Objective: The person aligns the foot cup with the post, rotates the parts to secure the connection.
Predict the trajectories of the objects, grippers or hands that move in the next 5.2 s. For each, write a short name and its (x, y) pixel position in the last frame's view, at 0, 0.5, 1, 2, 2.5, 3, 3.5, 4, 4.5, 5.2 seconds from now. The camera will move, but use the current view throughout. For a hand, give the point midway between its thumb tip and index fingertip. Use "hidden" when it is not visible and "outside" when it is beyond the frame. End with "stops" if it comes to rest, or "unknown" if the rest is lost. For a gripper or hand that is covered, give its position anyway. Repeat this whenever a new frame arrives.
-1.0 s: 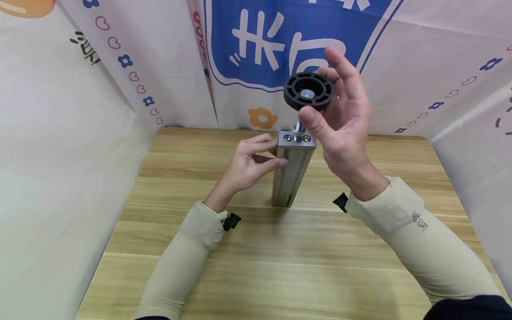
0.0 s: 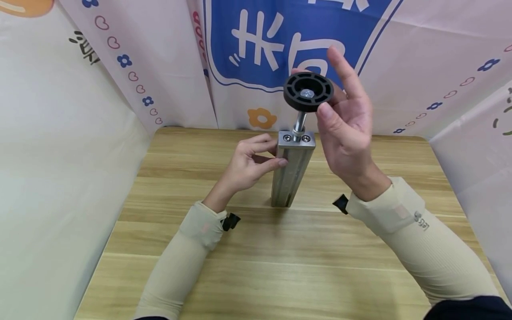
right hand: (316, 76) (311, 78) (306, 81) (317, 74) (312, 80) (309, 81) (309, 83) (305, 84) (301, 86) (303, 81)

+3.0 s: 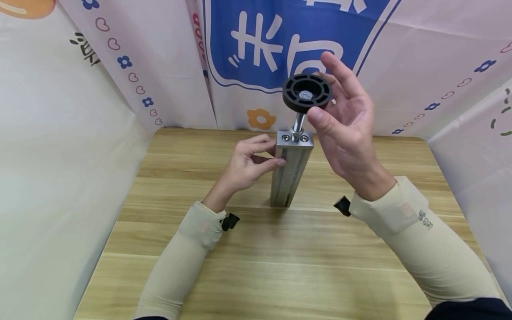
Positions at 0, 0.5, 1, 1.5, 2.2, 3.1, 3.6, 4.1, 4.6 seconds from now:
right hand: (307, 82) (306, 84) (302, 85) (299, 87) (300, 82) (300, 78) (296, 82) (308, 72) (307, 72)

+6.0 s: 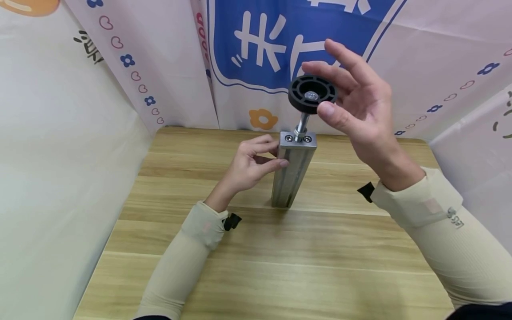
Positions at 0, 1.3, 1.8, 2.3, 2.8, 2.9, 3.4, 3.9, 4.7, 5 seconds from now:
right hand: (315, 77) (302, 80) (311, 78) (315, 80) (308, 80) (306, 80) (308, 77) (314, 79) (304, 80) (306, 82)

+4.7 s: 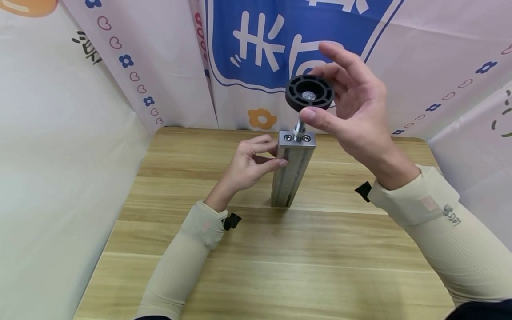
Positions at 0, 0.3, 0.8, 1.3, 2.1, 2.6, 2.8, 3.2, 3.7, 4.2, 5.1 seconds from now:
right hand: (302, 80) (304, 82) (312, 73) (312, 76) (302, 81) (303, 79) (305, 75) (306, 75) (300, 77) (295, 83) (309, 74)

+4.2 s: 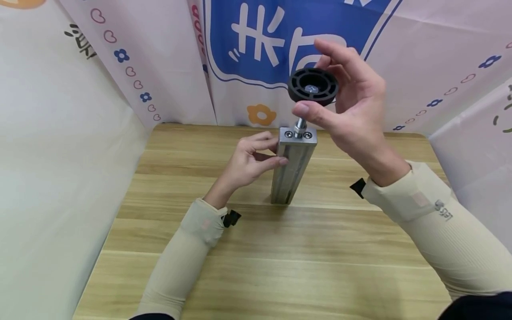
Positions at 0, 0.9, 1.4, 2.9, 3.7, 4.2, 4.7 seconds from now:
right hand: (297, 77) (311, 68) (303, 74) (308, 73) (298, 76) (312, 71) (312, 72)

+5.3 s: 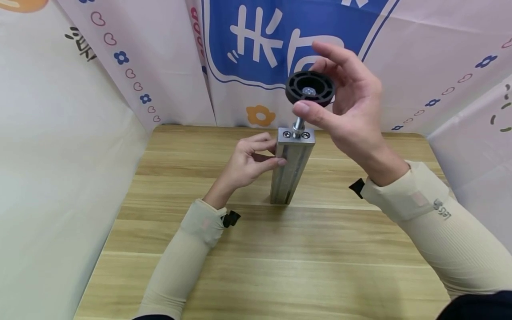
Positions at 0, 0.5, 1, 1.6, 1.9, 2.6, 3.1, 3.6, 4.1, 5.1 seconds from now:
right hand: (298, 77) (299, 69) (305, 72) (298, 74) (293, 78) (307, 68) (305, 69) (294, 72) (300, 69) (301, 75)

